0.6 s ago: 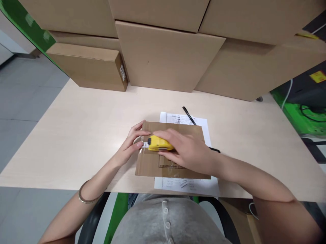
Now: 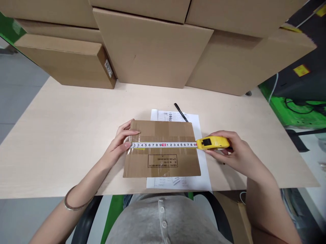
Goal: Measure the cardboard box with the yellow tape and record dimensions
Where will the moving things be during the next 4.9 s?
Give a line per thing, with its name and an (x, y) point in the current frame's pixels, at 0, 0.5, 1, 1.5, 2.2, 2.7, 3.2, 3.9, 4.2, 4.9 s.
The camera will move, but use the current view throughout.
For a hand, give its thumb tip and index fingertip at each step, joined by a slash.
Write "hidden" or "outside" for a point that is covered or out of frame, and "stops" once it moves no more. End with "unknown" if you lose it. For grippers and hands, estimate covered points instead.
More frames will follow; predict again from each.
small cardboard box with yellow tape stripe: (162, 148) (162, 148) (162, 148) (162, 148) (162, 148) (162, 148) (162, 148) (165, 134) (164, 138) (164, 143)
yellow tape measure: (213, 143) (151, 146) (199, 177) (186, 136) (180, 108) (183, 116) (192, 172) (242, 154) (235, 161) (145, 130)
left hand: (129, 143)/(136, 134) (124, 140)/(137, 133) (152, 178)/(161, 153) (157, 169)/(187, 175) (157, 173)/(189, 175) (158, 175)/(190, 176) (164, 181)/(195, 200) (110, 124)/(129, 112) (131, 138)/(135, 118) (120, 134)/(129, 125)
right hand: (206, 151)/(209, 135) (155, 151)/(144, 144) (197, 180)/(190, 183) (197, 133)/(181, 141) (180, 113)/(175, 110) (190, 116)/(177, 118) (200, 179)/(188, 174) (233, 158)/(237, 152) (233, 167)/(229, 156) (140, 144)/(135, 127)

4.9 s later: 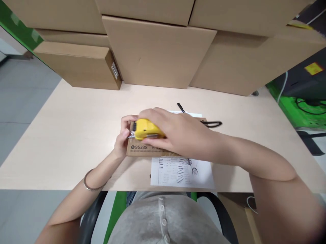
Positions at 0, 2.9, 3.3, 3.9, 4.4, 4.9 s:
small cardboard box with yellow tape stripe: (167, 141) hidden (166, 152) stops
yellow tape measure: (149, 129) (168, 153) stops
black pen: (182, 110) (186, 112) (216, 113) (211, 112) stops
right hand: (144, 140)/(139, 124) (187, 117)/(195, 119) (190, 114)/(197, 115) (188, 117)/(196, 117) stops

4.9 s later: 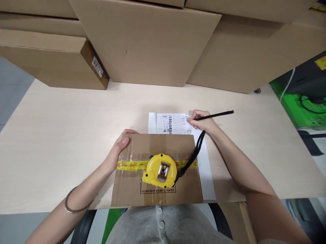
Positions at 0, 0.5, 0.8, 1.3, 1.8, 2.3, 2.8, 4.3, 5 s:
yellow tape measure: (160, 171) (160, 171) (160, 171) (160, 171) (160, 171) (160, 171) (160, 171) (201, 161) (193, 161)
black pen: (212, 116) (212, 115) (213, 115) (213, 114) (215, 114) (214, 113) (183, 124) stops
left hand: (129, 136)/(136, 136) (130, 136)/(136, 136) (129, 136)/(136, 136) (129, 136)/(135, 136) (130, 136)/(136, 136) (129, 135)/(136, 137) (109, 142)/(119, 133) (123, 159)/(133, 148) (120, 159)/(133, 146)
right hand: (186, 120)/(195, 121) (187, 121)/(195, 121) (188, 121)/(196, 121) (188, 120)/(196, 121) (189, 121)/(196, 121) (189, 120)/(197, 122) (192, 115)/(200, 123) (196, 170)/(184, 167) (191, 173)/(176, 171)

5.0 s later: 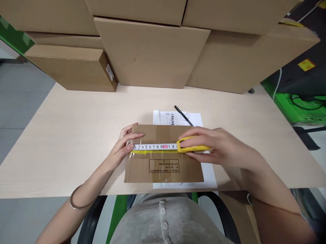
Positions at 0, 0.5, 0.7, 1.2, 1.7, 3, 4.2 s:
small cardboard box with yellow tape stripe: (165, 152) (165, 152) (165, 152) (165, 152) (165, 152) (163, 152) (166, 145)
yellow tape measure: (194, 144) (169, 141) (201, 171) (194, 168) (183, 111) (209, 133) (244, 152)
left hand: (131, 145)/(141, 136) (137, 161)/(140, 130) (153, 173)/(158, 153) (165, 177)/(187, 182) (166, 179)/(190, 181) (128, 132)/(144, 130) (100, 157)/(135, 128)
right hand: (192, 153)/(179, 148) (170, 155)/(150, 146) (207, 179)/(189, 172) (198, 172)/(188, 169) (188, 116)/(179, 112) (207, 137)/(203, 133) (228, 166)/(217, 144)

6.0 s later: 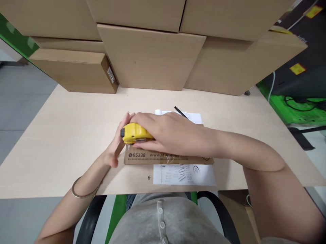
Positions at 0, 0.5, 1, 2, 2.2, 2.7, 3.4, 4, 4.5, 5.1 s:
yellow tape measure: (137, 134) (176, 145) (165, 153) stops
black pen: (182, 114) (182, 114) (182, 114) (210, 114) (209, 113) (210, 114) (210, 114) stops
right hand: (137, 144)/(135, 129) (166, 159)/(165, 129) (171, 133)/(177, 130) (187, 118)/(193, 119) (187, 119)/(193, 120) (187, 120)/(193, 120) (187, 119)/(194, 119) stops

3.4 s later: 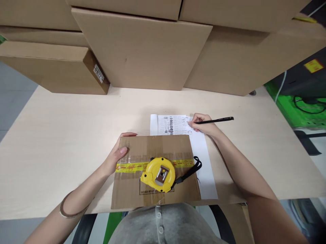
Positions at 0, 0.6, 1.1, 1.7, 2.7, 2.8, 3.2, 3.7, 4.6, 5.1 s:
yellow tape measure: (159, 174) (159, 174) (159, 174) (159, 174) (159, 174) (159, 174) (157, 183) (127, 165) (216, 160) (120, 174)
black pen: (213, 121) (214, 120) (216, 121) (215, 121) (184, 122) (185, 123) stops
left hand: (127, 146)/(135, 136) (128, 146)/(134, 136) (128, 146)/(134, 136) (128, 146)/(134, 136) (127, 146)/(130, 130) (122, 147)/(123, 129) (110, 157)/(127, 149) (116, 159)/(128, 146) (117, 160)/(128, 148) (102, 155)/(127, 146)
right hand: (187, 124)/(195, 125) (187, 124)/(195, 124) (189, 124)/(196, 124) (189, 125)/(196, 124) (186, 126)/(195, 130) (188, 124)/(195, 126) (150, 203)/(154, 170) (127, 177)/(112, 160) (214, 168)/(207, 151) (132, 173)/(115, 170)

